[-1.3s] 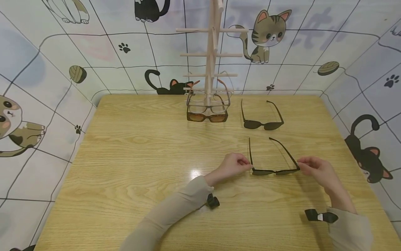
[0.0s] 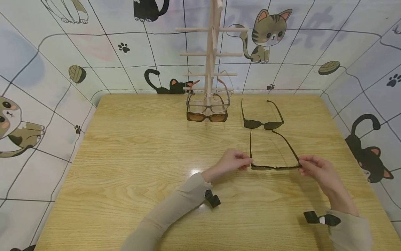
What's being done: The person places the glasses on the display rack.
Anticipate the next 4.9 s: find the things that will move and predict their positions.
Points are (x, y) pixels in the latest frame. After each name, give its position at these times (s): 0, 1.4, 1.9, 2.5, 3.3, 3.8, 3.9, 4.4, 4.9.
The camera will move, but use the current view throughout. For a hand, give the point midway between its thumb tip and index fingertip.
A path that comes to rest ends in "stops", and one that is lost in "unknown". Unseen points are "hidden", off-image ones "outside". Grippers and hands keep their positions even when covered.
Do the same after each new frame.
black square sunglasses: (276, 167) (273, 137) (262, 123) (238, 107) (217, 81) (213, 72) stops
left hand: (255, 163) (247, 128) (233, 114) (207, 99) (187, 73) (183, 66) stops
right hand: (302, 162) (307, 128) (298, 112) (273, 94) (252, 68) (246, 62) stops

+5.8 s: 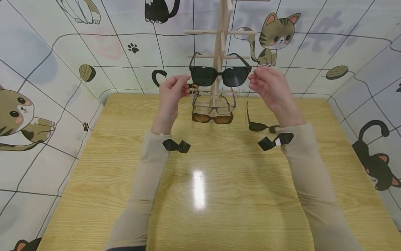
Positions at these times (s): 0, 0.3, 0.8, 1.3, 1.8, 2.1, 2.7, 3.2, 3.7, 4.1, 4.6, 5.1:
left hand: (191, 78) (195, 89) (205, 101) (218, 110) (228, 116) (236, 120) (250, 129) (253, 128) (254, 121) stops
right hand: (256, 70) (261, 78) (271, 89) (281, 99) (286, 106) (289, 110) (294, 120) (297, 122) (294, 121) (293, 122) stops

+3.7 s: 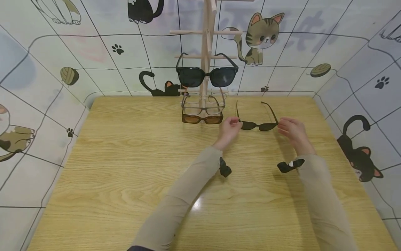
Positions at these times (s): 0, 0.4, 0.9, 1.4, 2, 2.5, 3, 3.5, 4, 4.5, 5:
black rounded sunglasses: (258, 125) (258, 126) (259, 126) (259, 127) (264, 129) (271, 126) (277, 123) (286, 118) (294, 114) (297, 106) (289, 95)
left hand: (244, 121) (243, 120) (243, 121) (242, 121) (247, 121) (253, 117) (258, 112) (265, 106) (269, 100) (268, 93) (256, 80)
right hand: (282, 119) (281, 119) (281, 121) (281, 122) (289, 124) (297, 122) (305, 119) (317, 114) (331, 108) (338, 98) (334, 83)

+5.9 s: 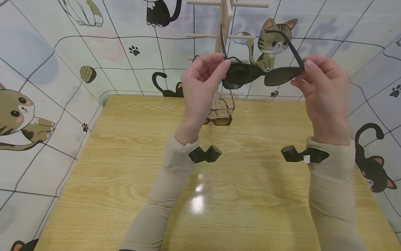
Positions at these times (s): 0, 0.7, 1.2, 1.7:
black rounded sunglasses: (264, 73) (237, 60) (226, 47) (224, 50)
left hand: (229, 60) (201, 49) (192, 36) (193, 38)
right hand: (306, 60) (278, 47) (263, 36) (259, 38)

